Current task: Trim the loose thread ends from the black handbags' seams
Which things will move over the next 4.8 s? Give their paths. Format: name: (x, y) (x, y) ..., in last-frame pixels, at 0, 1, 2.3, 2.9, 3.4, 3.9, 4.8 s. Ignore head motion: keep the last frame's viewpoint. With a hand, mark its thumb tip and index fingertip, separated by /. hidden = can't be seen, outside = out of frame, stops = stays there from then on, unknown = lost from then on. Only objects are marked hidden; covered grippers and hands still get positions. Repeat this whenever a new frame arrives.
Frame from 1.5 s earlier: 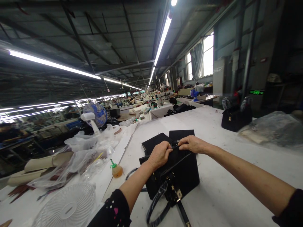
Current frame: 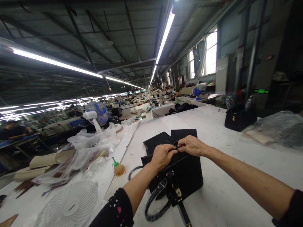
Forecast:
black handbag with gold zipper and straps: (177, 177) (177, 178) (203, 204) (202, 201) (201, 198) (200, 199) (182, 174)
left hand: (178, 152)/(177, 151) (176, 165)/(179, 165) (191, 204)/(199, 195) (191, 194)/(198, 187) (188, 192)/(195, 185) (186, 185)/(193, 178) (178, 158)/(180, 158)
right hand: (179, 150)/(181, 152) (188, 161)/(188, 160) (215, 190)/(212, 196) (210, 180)/(208, 186) (206, 176)/(207, 183) (205, 176)/(206, 181) (186, 156)/(186, 157)

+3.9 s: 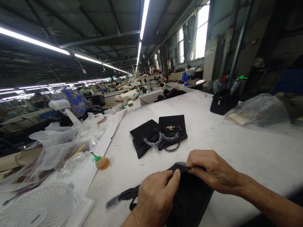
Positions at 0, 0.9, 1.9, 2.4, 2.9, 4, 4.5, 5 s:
black handbag with gold zipper and straps: (187, 194) (168, 166) (191, 169) (185, 172) (160, 167) (143, 175) (153, 185) (153, 183)
left hand: (172, 181)/(180, 172) (164, 149)/(166, 148) (116, 141)/(121, 135) (150, 174)/(145, 160) (137, 168)/(142, 151) (132, 172)/(134, 158) (134, 165)/(133, 158) (134, 165)/(133, 158)
right hand: (192, 167)/(193, 172) (173, 146)/(172, 148) (185, 131)/(184, 134) unknown

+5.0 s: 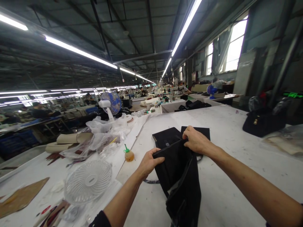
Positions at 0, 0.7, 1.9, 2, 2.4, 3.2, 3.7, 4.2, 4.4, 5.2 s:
black handbag with gold zipper and straps: (180, 180) (180, 182) (181, 181) (181, 181) (181, 179) (182, 176) (184, 177) (183, 177) (183, 177) (192, 171)
left hand: (165, 159)/(163, 154) (163, 155)/(162, 155) (163, 153)/(162, 155) (163, 152)/(163, 154) (167, 150)/(166, 152) (181, 146)/(179, 148) (185, 144)/(184, 146) (187, 140)/(187, 143) (180, 139)/(179, 142) (164, 144)/(169, 136)
right hand: (187, 144)/(185, 140) (183, 141)/(187, 143) (184, 141)/(187, 143) (184, 141)/(187, 143) (185, 140)/(188, 143) (189, 140)/(190, 142) (193, 137)/(192, 134) (199, 141)/(197, 141) (203, 145)/(201, 144) (215, 163)/(205, 148)

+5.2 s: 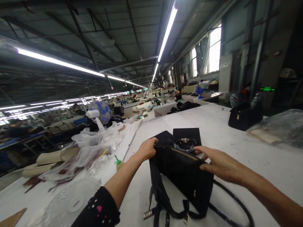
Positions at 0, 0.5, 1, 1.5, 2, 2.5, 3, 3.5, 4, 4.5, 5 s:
black handbag with gold zipper and straps: (182, 177) (180, 172) (181, 172) (180, 171) (178, 170) (179, 170) (178, 172) (183, 173) stops
left hand: (153, 151)/(158, 142) (159, 154)/(162, 147) (172, 153)/(169, 152) (168, 151)/(166, 152) (167, 147)/(165, 150) (167, 147)/(165, 149) (165, 147)/(163, 150) (162, 153)/(161, 148) (165, 148)/(166, 147) (164, 147)/(163, 148) (163, 147)/(162, 148)
right hand: (202, 165)/(192, 151) (196, 154)/(194, 145) (195, 154)/(195, 143) (195, 149)/(194, 145) (195, 147)/(193, 147) (192, 146)/(193, 148) (174, 146)/(178, 148) (179, 147)/(179, 147) (183, 147)/(185, 149) (183, 146)/(184, 148) (174, 145)/(174, 146)

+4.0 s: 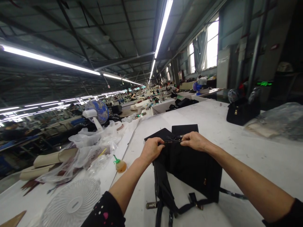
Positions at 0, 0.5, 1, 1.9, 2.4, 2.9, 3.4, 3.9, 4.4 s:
left hand: (164, 145)/(165, 144) (163, 144)/(162, 145) (162, 144)/(160, 145) (160, 149)/(159, 147) (161, 146)/(160, 147) (161, 146)/(160, 147) (160, 156)/(163, 148) (157, 154)/(163, 151) (160, 149)/(161, 151)
right hand: (182, 143)/(184, 146) (181, 143)/(182, 145) (172, 143)/(173, 143) (170, 144)/(170, 144) (170, 144)/(170, 144) (168, 143)/(169, 144) (169, 141)/(172, 142) (168, 143)/(169, 144) (168, 143)/(167, 141)

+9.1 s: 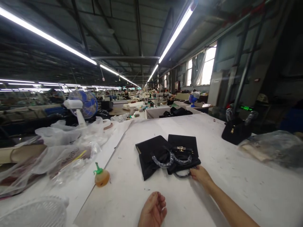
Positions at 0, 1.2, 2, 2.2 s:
black handbag with gold clasp: (184, 151) (183, 224) (170, 188) (166, 178)
left hand: (159, 195)/(159, 196) (174, 223)/(164, 203) unknown

